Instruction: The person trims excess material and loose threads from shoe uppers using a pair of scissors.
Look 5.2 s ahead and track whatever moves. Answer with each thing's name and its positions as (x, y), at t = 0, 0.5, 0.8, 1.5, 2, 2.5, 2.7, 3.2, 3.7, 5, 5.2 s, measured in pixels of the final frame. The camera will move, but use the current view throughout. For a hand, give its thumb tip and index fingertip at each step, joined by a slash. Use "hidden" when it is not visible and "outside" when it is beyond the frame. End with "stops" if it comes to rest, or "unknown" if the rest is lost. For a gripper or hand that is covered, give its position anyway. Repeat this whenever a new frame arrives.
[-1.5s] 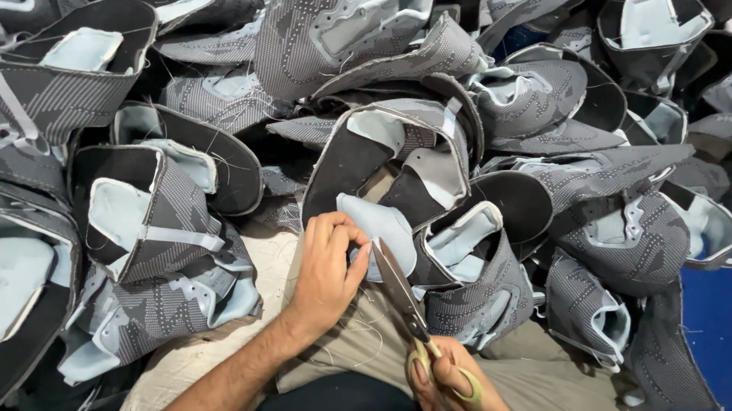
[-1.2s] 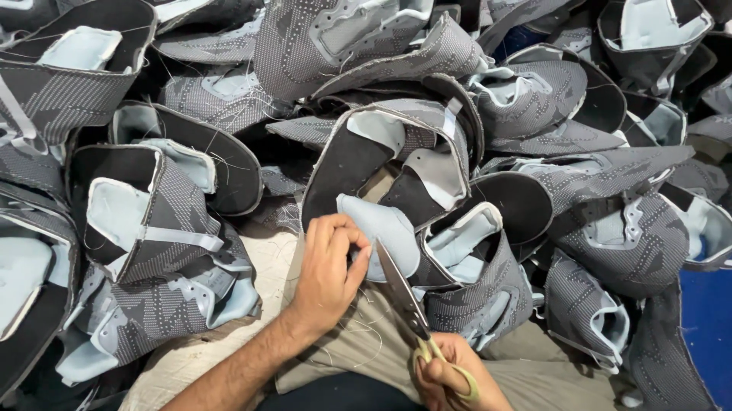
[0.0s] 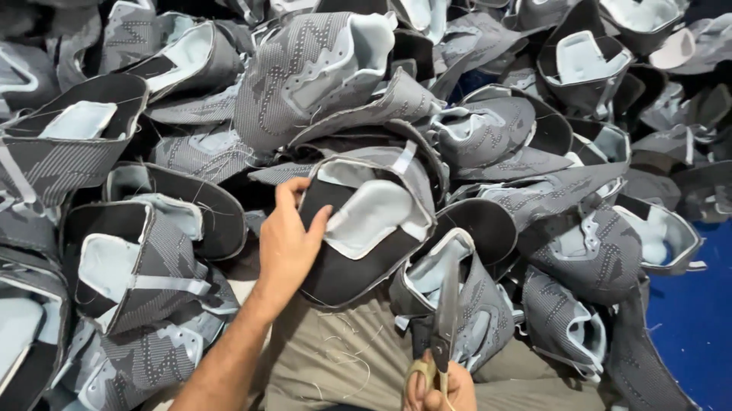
scissors with yellowish handles: (440, 342) (422, 333) (466, 355) (465, 318) (467, 365) (430, 323) (409, 306) (391, 300) (371, 325) (405, 332) (407, 343)
gray knit shoe upper with pale blue lining: (364, 219) (373, 247) (378, 243) hidden hidden hidden hidden hidden hidden hidden hidden
gray knit shoe upper with pale blue lining: (455, 285) (455, 285) (455, 285) (455, 285) (481, 287) (304, 168) (288, 174) (300, 190) (289, 174) (376, 221) (370, 219)
left hand: (328, 211)/(300, 183) (333, 289)/(351, 272) (362, 283)/(353, 243) (252, 255)/(230, 229) (410, 226)/(426, 201) (233, 182)/(237, 160) (212, 181)/(216, 164) (255, 213)/(256, 192) (238, 218)/(256, 203) (326, 234)/(323, 214) (358, 282)/(344, 247)
right hand: (428, 397)/(420, 389) (405, 356)/(402, 361) (460, 391)/(442, 403) (457, 361)/(441, 360) (455, 385)/(443, 398) (408, 354)/(407, 354) (390, 336)/(394, 340) (427, 337)/(380, 343) (418, 377)/(363, 369) (400, 374)/(397, 380) (421, 380)/(407, 387)

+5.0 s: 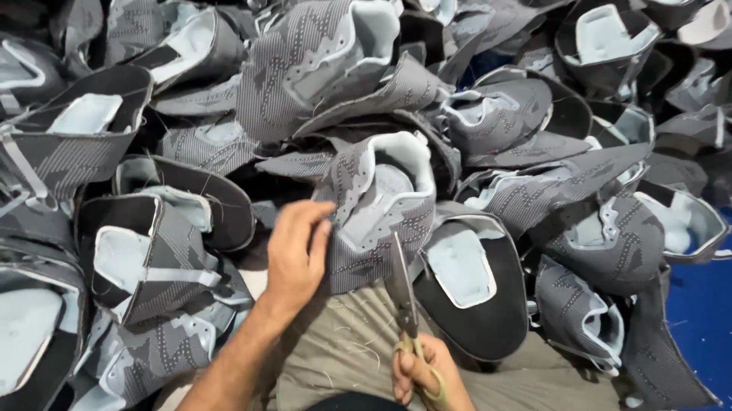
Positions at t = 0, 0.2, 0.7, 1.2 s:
left hand: (326, 224)/(322, 204) (359, 273)/(345, 237) (347, 241)/(339, 241) (341, 231)/(332, 218)
right hand: (403, 363)/(401, 368) (424, 369)/(411, 376) (428, 355)/(410, 381) (427, 350)/(398, 367)

